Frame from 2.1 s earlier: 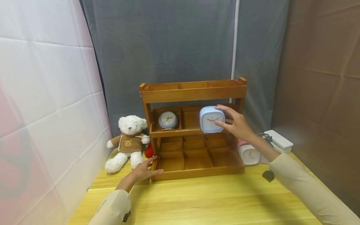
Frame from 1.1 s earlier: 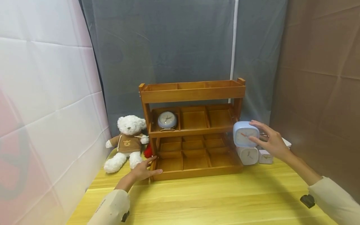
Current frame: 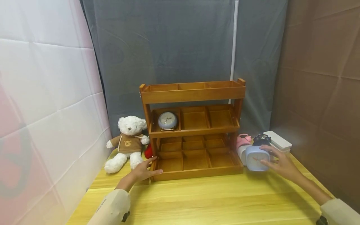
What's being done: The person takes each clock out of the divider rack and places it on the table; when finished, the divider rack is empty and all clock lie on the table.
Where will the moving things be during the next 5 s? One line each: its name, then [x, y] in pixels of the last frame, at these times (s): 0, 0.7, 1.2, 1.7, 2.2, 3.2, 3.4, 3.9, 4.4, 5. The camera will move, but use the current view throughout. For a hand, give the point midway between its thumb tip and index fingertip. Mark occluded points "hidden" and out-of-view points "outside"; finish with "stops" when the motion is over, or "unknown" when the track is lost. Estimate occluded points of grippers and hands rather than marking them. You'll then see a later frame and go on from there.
light blue square alarm clock: [257, 159] [257, 166] [256, 167] [258, 169] [258, 170] [250, 170] stops
right hand: [251, 154] [252, 162] [251, 164] [253, 165] [252, 160] [226, 146] [219, 142] [199, 131] [178, 121] [161, 117]

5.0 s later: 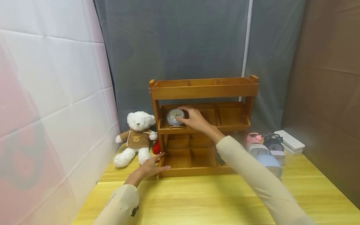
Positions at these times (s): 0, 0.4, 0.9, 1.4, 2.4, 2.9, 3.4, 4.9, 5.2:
round lavender alarm clock: [176, 117] [176, 117] [176, 116] [177, 114] [186, 120] [204, 126] [230, 132] [292, 143] [293, 151]
right hand: [169, 114] [166, 114] [167, 113] [167, 115] [175, 121] [194, 128] [219, 133] [280, 144] [281, 151]

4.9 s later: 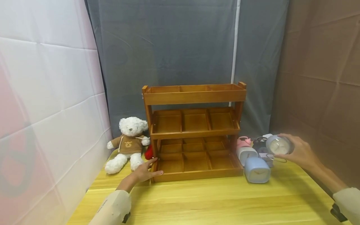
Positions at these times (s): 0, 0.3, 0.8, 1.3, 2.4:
round lavender alarm clock: [278, 146] [280, 152] [280, 161] [278, 165] [280, 170]
right hand: [267, 146] [269, 153] [268, 161] [266, 165] [269, 171]

